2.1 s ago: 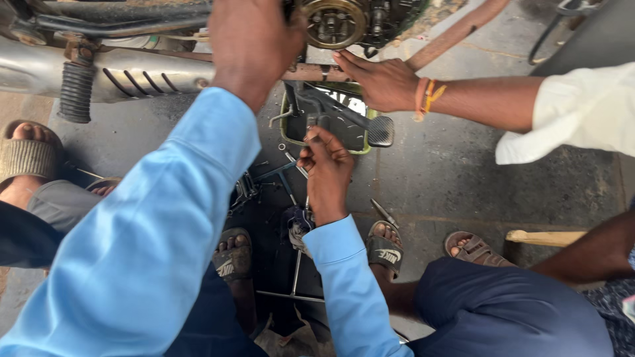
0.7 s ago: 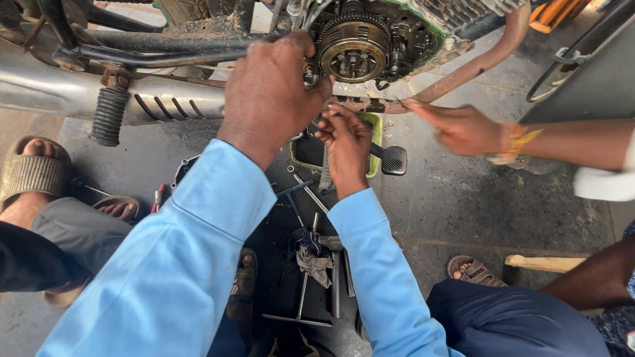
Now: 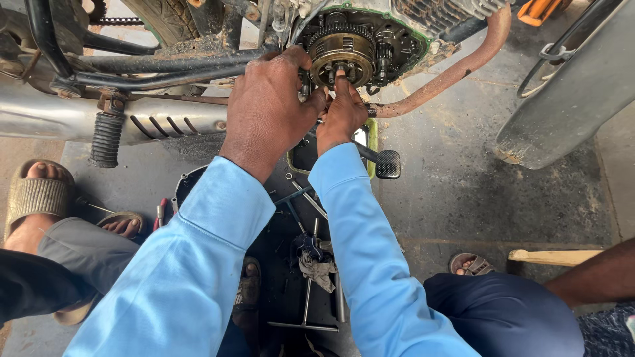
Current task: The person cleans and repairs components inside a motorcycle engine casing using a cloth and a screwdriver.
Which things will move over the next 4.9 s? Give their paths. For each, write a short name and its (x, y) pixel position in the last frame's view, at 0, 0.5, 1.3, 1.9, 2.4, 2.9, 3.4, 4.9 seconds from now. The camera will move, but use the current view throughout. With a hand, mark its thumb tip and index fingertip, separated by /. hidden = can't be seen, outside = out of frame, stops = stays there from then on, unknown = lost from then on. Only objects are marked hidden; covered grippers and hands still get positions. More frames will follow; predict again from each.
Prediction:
left hand: (318, 98)/(303, 66) (318, 101)/(304, 65) (317, 101)/(304, 64) (317, 98)/(304, 69) (286, 145)/(298, 107) (288, 121)/(274, 101) (275, 100)/(257, 79) (305, 89)/(290, 81)
right hand: (340, 72)/(337, 78) (337, 73)/(333, 74) (339, 69)/(335, 75) (337, 69)/(334, 78) (352, 66)/(346, 83) (343, 68)/(338, 81) (291, 139)/(289, 138) (343, 86)/(340, 90)

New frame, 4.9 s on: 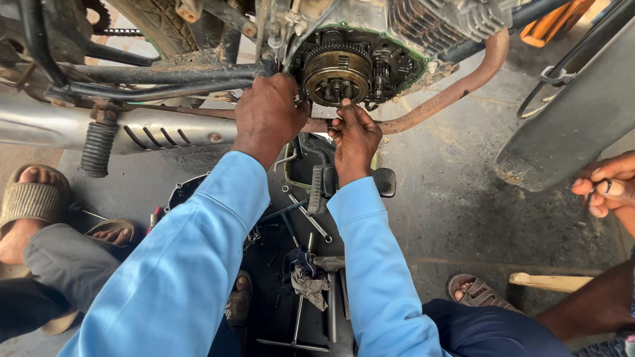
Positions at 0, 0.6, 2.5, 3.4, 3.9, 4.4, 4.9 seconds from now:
dirty white cloth: (310, 288) (310, 288) (310, 288) (327, 254) (326, 251) (335, 256) (329, 252)
dark blue striped rag: (301, 262) (301, 262) (306, 265) (318, 219) (304, 208) (304, 216) (304, 225)
left hand: (307, 107)/(292, 98) (315, 101)/(299, 90) (331, 168)/(325, 134) (327, 203)/(327, 176) (308, 231)/(331, 178) (331, 238)/(335, 227) (299, 141)/(306, 103)
right hand: (347, 102)/(343, 106) (345, 85)/(339, 93) (315, 267)/(315, 261) (333, 266)/(327, 256) (342, 255)/(332, 247) (609, 174)/(587, 156) (593, 150)/(585, 141)

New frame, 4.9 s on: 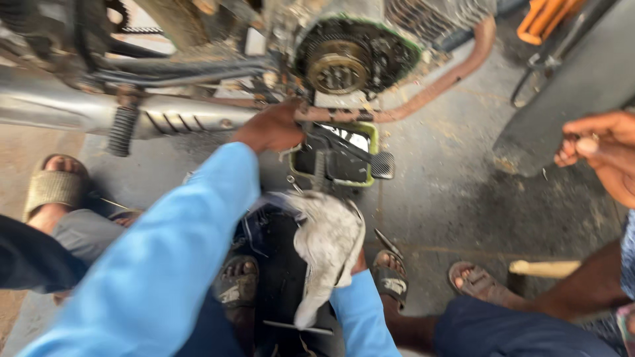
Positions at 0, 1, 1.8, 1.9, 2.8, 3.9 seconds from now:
dirty white cloth: (327, 243) (343, 174) (331, 113) (334, 111) (333, 115) (332, 139)
clutch hub with plate stack: (337, 71) (337, 71) (337, 71) (337, 71) (339, 89) (339, 111)
left hand: (299, 135)/(306, 100) (319, 195)/(334, 165) (313, 168)/(308, 146) (311, 168)/(307, 148) (305, 159)/(303, 133) (299, 147)/(298, 119)
right hand: (571, 142)/(564, 134) (352, 171)/(359, 149) (332, 111)/(342, 95) (340, 110)/(350, 93) (569, 165)/(565, 148) (585, 177)/(580, 162)

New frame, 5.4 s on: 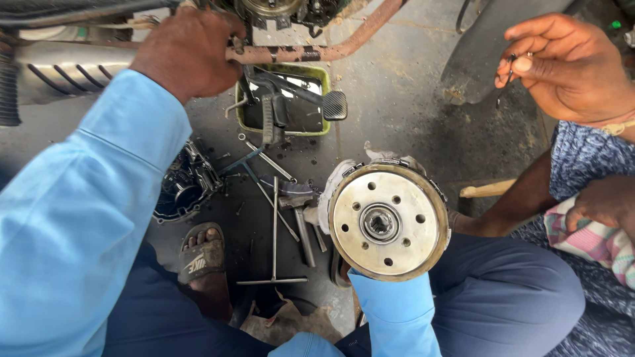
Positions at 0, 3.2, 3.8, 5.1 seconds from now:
dirty white cloth: (335, 186) (297, 199) (305, 140) (349, 101)
clutch hub with plate stack: (385, 220) (233, 182) hidden hidden
left hand: (235, 69)/(238, 29) (263, 66)/(243, 26) (308, 158)/(302, 107) (336, 115)/(328, 103)
right hand: (523, 63)/(511, 44) (311, 173)/(296, 170) (325, 120)/(317, 106) (329, 117)/(331, 105)

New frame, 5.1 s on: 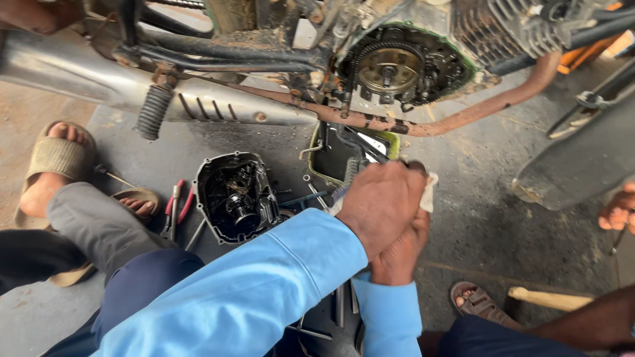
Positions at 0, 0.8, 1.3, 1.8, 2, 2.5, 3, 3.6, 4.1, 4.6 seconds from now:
dirty white cloth: (425, 190) (364, 128) (379, 109) (376, 110) (367, 192) (298, 159) (299, 158) (301, 159) (298, 157) (287, 151)
left hand: (411, 203)/(405, 190) (402, 170)/(401, 154) (374, 134)/(368, 132) (389, 152)/(380, 137) (388, 145)/(372, 129) (368, 153)/(363, 141) (368, 156)/(361, 140) (371, 158)/(365, 143) (369, 144)/(361, 134) (362, 138)/(347, 125)
right hand: (399, 198)/(402, 185) (588, 208)/(575, 210) (389, 112)/(386, 105) (369, 124)/(363, 122) (369, 151)/(365, 152) (389, 77)/(383, 91) (394, 77)/(383, 91) (396, 80)/(383, 96) (426, 76)/(410, 82) (419, 77)/(415, 85)

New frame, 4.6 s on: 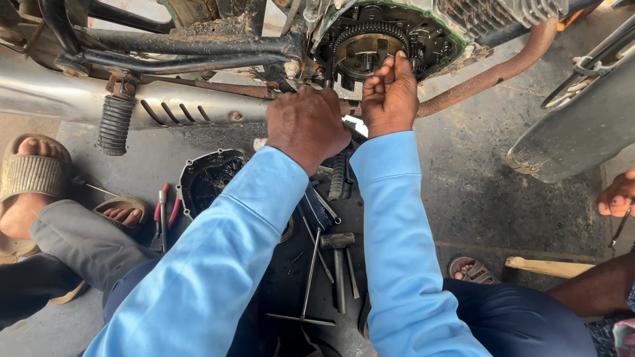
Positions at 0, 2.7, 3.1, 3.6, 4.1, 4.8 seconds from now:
dirty white cloth: (261, 145) (284, 152) (289, 242) (344, 214) (273, 145) (311, 166)
geared clutch basket: (369, 53) hidden hidden (211, 218) stops
left hand: (342, 124)/(325, 111) (303, 92)/(297, 69) (324, 229)/(327, 225) (340, 212)/(343, 188) (268, 111)/(263, 100) (314, 142)/(302, 133)
right hand: (402, 51)/(398, 60) (225, 177)/(221, 171) (334, 213)/(320, 188) (345, 213)/(339, 192) (322, 98)/(334, 73) (313, 153)/(308, 137)

